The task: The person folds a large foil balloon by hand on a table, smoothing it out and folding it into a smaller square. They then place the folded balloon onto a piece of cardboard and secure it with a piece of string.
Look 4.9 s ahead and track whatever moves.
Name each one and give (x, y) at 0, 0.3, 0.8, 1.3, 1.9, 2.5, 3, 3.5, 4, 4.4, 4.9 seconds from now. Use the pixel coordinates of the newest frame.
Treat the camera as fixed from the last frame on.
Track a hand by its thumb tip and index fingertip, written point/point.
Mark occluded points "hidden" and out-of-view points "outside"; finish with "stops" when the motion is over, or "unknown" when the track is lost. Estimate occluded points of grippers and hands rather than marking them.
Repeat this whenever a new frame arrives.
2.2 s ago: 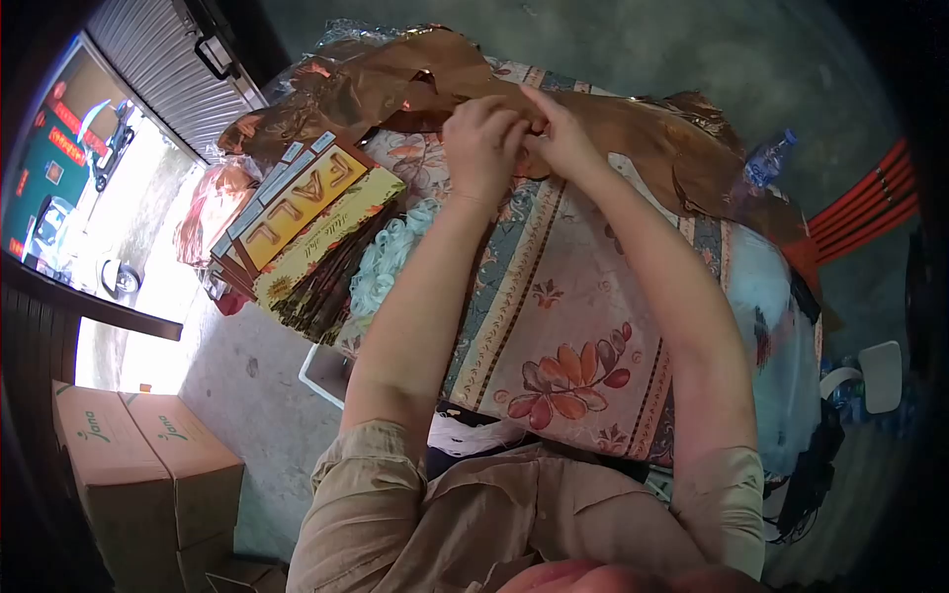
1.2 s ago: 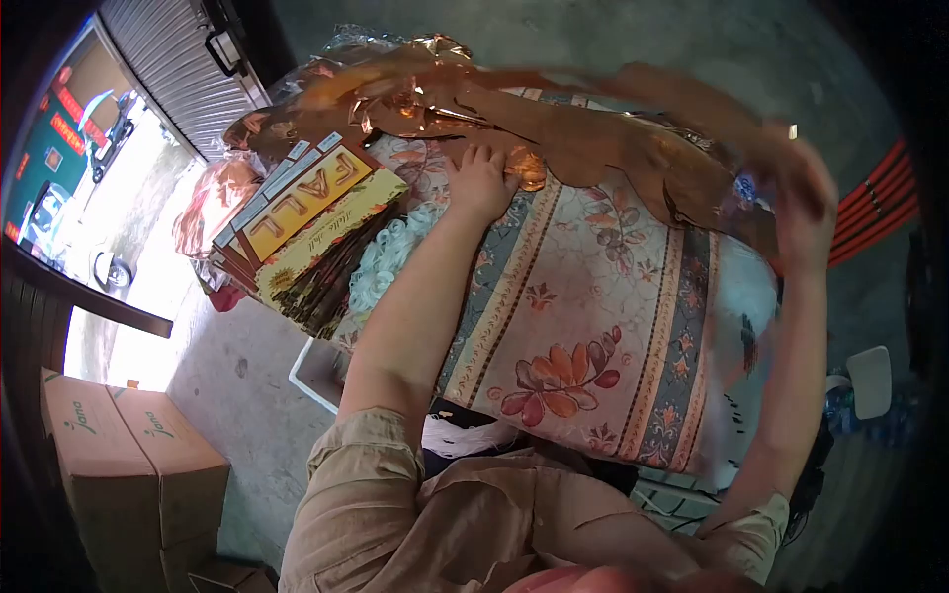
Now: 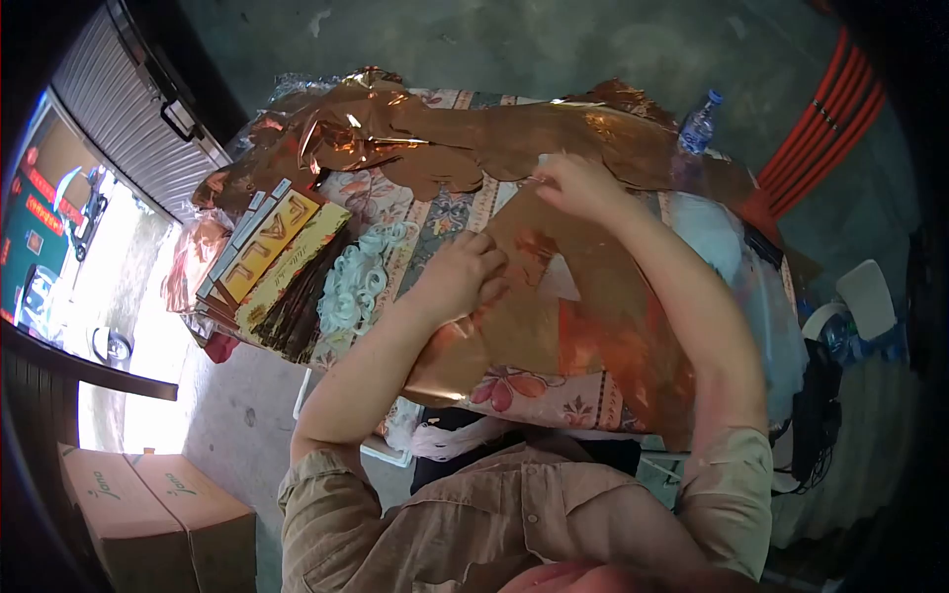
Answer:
copper foil letter A balloon: (556, 311) (544, 312) (551, 318) (551, 318) (551, 318) (551, 318) (551, 318) (551, 318) (545, 302) (504, 261) (472, 262)
long copper foil balloon: (430, 136) (396, 132) (397, 139) (423, 133) (401, 142) (418, 129) (573, 86) (650, 72) (639, 113) (588, 243) (572, 263)
left hand: (499, 283)/(500, 264) (499, 282)/(499, 260) (500, 285)/(500, 264) (499, 282)/(500, 261) (499, 283)/(499, 263) (499, 282)/(499, 262) (500, 280)/(503, 258) (500, 279)/(503, 253) (491, 218)/(496, 189) (512, 175)/(513, 157) (466, 208)/(466, 193)
right hand: (542, 191)/(541, 180) (451, 151)/(454, 142) (457, 126)/(468, 124) (464, 109)/(474, 116) (437, 146)/(436, 128) (448, 102)/(448, 111) outside outside (694, 137)/(669, 96) (662, 366)/(644, 336) (625, 396)/(606, 367)

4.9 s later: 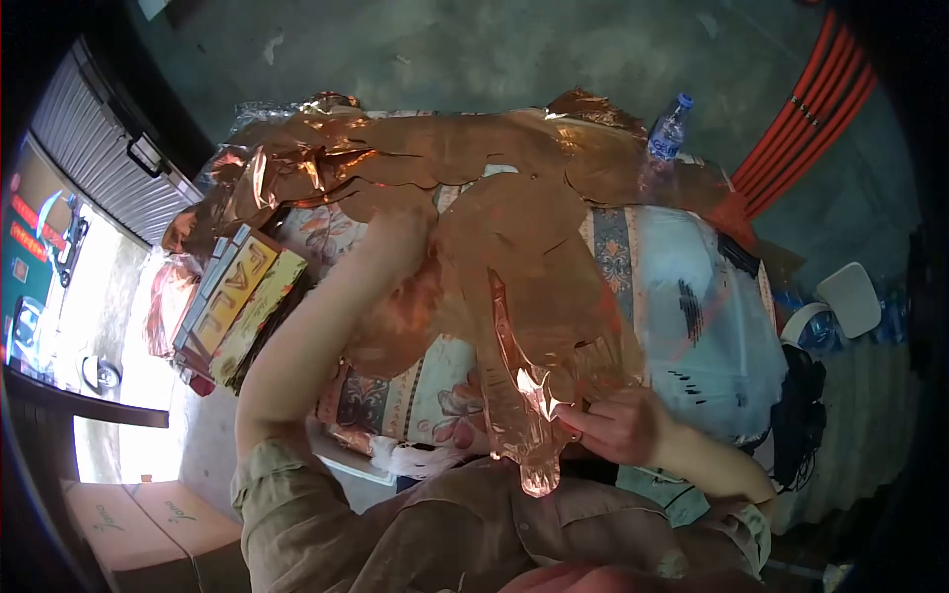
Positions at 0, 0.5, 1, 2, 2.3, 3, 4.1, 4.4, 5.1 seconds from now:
copper foil letter A balloon: (423, 311) (420, 368) (391, 373) (421, 351) (422, 379) stops
long copper foil balloon: (526, 304) (501, 355) (477, 360) (494, 324) (492, 343) (503, 340) (525, 324) stops
left hand: (422, 244)/(422, 227) (434, 409)/(433, 377) (409, 423)/(405, 389) (420, 413)/(421, 371) (408, 431)/(399, 386) (467, 308)/(469, 288) (485, 316)/(483, 281) stops
right hand: (584, 433)/(562, 409) (569, 467)/(554, 451) (569, 374)/(563, 342) (515, 367)/(514, 307) (511, 377)/(512, 313) (505, 392)/(510, 326) (624, 527)/(623, 491) (637, 382)/(635, 359) (580, 180)/(591, 183)

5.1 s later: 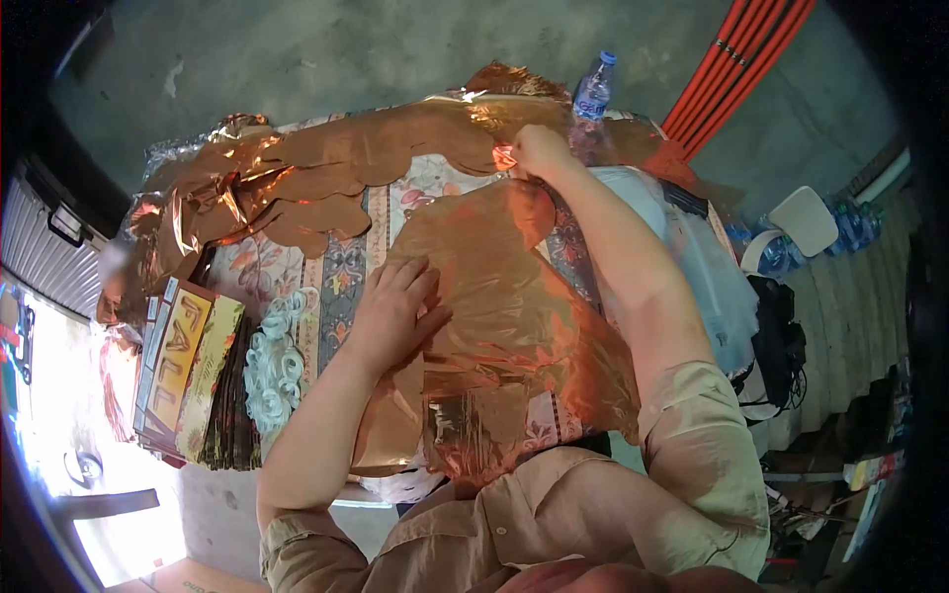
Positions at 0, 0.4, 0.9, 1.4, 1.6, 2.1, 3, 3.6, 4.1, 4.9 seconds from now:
long copper foil balloon: (512, 133) (509, 136) (501, 136) (498, 137) (501, 139) (500, 141) (503, 139) (535, 135) (712, 80) (602, 113)
right hand: (512, 154)/(523, 156) (517, 140)/(534, 146) (511, 151)/(510, 142) (514, 160)/(520, 153) (515, 152)/(530, 151) (504, 144)/(521, 143) (507, 146)/(519, 127) (556, 136)/(559, 132) (769, 36)/(761, 31) (711, 65)/(687, 38)

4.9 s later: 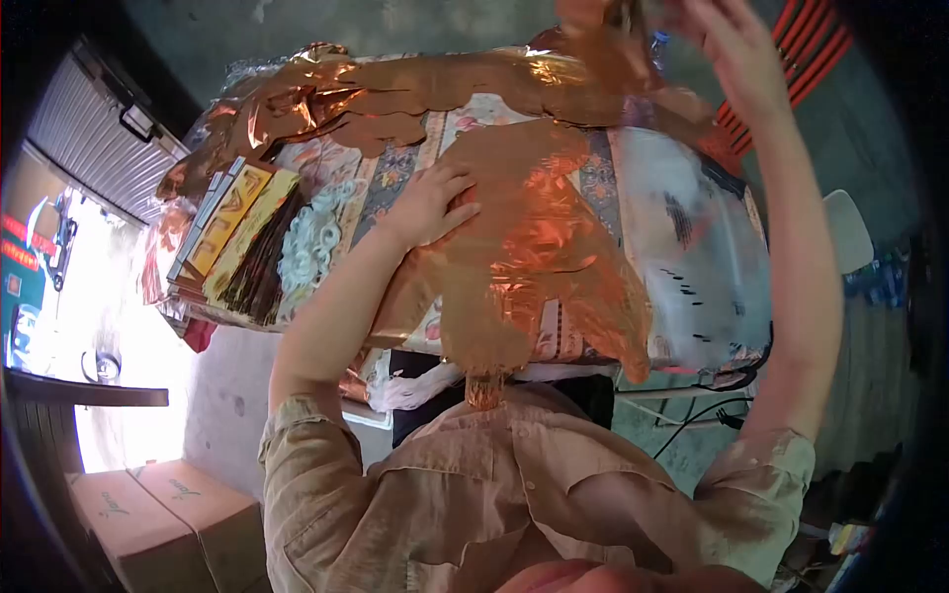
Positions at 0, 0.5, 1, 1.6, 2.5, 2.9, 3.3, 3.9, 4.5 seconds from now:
copper foil letter A balloon: (415, 289) (415, 289) (415, 289) (402, 275) (385, 288) stops
long copper foil balloon: (605, 37) (515, 240) (508, 254) (500, 257) (489, 254) stops
left hand: (472, 209)/(471, 179) (465, 210)/(469, 186) (460, 216)/(470, 183) (443, 176)/(446, 142) (408, 278)/(406, 236) (408, 280)/(405, 235) (404, 317)/(401, 296) (440, 350)/(470, 350) (434, 343)/(461, 343)
right hand: (690, 2)/outside (577, 332)/(558, 317) (520, 287)/(510, 238) (482, 266)/(483, 207) (446, 280)/(437, 224) (447, 281)/(440, 223) (448, 279)/(440, 215) (467, 279)/(466, 214) (457, 277)/(456, 213)

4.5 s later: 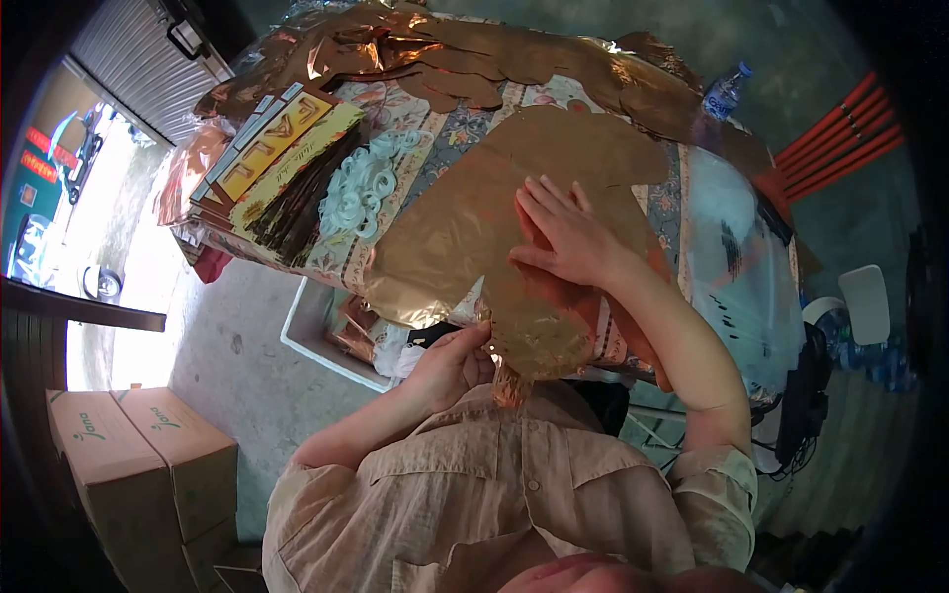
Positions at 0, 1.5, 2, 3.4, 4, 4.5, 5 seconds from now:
left hand: (479, 320)/(506, 326) (498, 329)/(509, 343) (492, 332)/(506, 338) (493, 325)/(496, 344) (476, 354)/(469, 372) (573, 155)/(575, 148) (584, 160)/(590, 145)
right hand: (515, 256)/(525, 190) (515, 244)/(525, 181) (514, 245)/(522, 181) (510, 241)/(518, 181) (510, 243)/(521, 182) (511, 248)/(522, 185) (532, 238)/(544, 179)

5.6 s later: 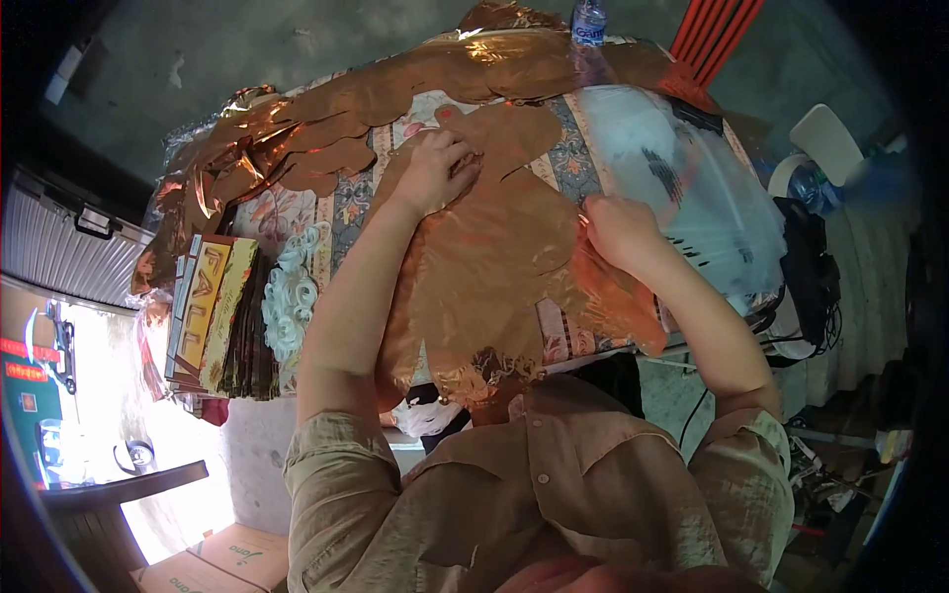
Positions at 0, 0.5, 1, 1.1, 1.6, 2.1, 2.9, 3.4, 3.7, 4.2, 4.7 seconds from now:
copper foil letter A balloon: (571, 274) (557, 274) (441, 306) (451, 294) (450, 300) (457, 302) (449, 293) (449, 287) stops
long copper foil balloon: (486, 259) (483, 260) (473, 297) (478, 292) (468, 291) (474, 294) (467, 283) (467, 276) stops
left hand: (473, 170)/(475, 152) (473, 171)/(477, 153) (467, 170)/(467, 156) (470, 170)/(469, 156) (456, 172)/(455, 148) (464, 170)/(463, 159) (433, 128)/(434, 114) (469, 147)/(476, 138) (466, 150)/(473, 135) (476, 148)/(472, 125) (464, 139)/(468, 123)
right hand: (593, 224)/(598, 217) (563, 216)/(559, 193) (426, 283)/(411, 259) (455, 246)/(445, 233) (441, 262)/(454, 192) (479, 244)/(480, 191) (471, 266)/(477, 205) (472, 268)/(478, 205) unknown

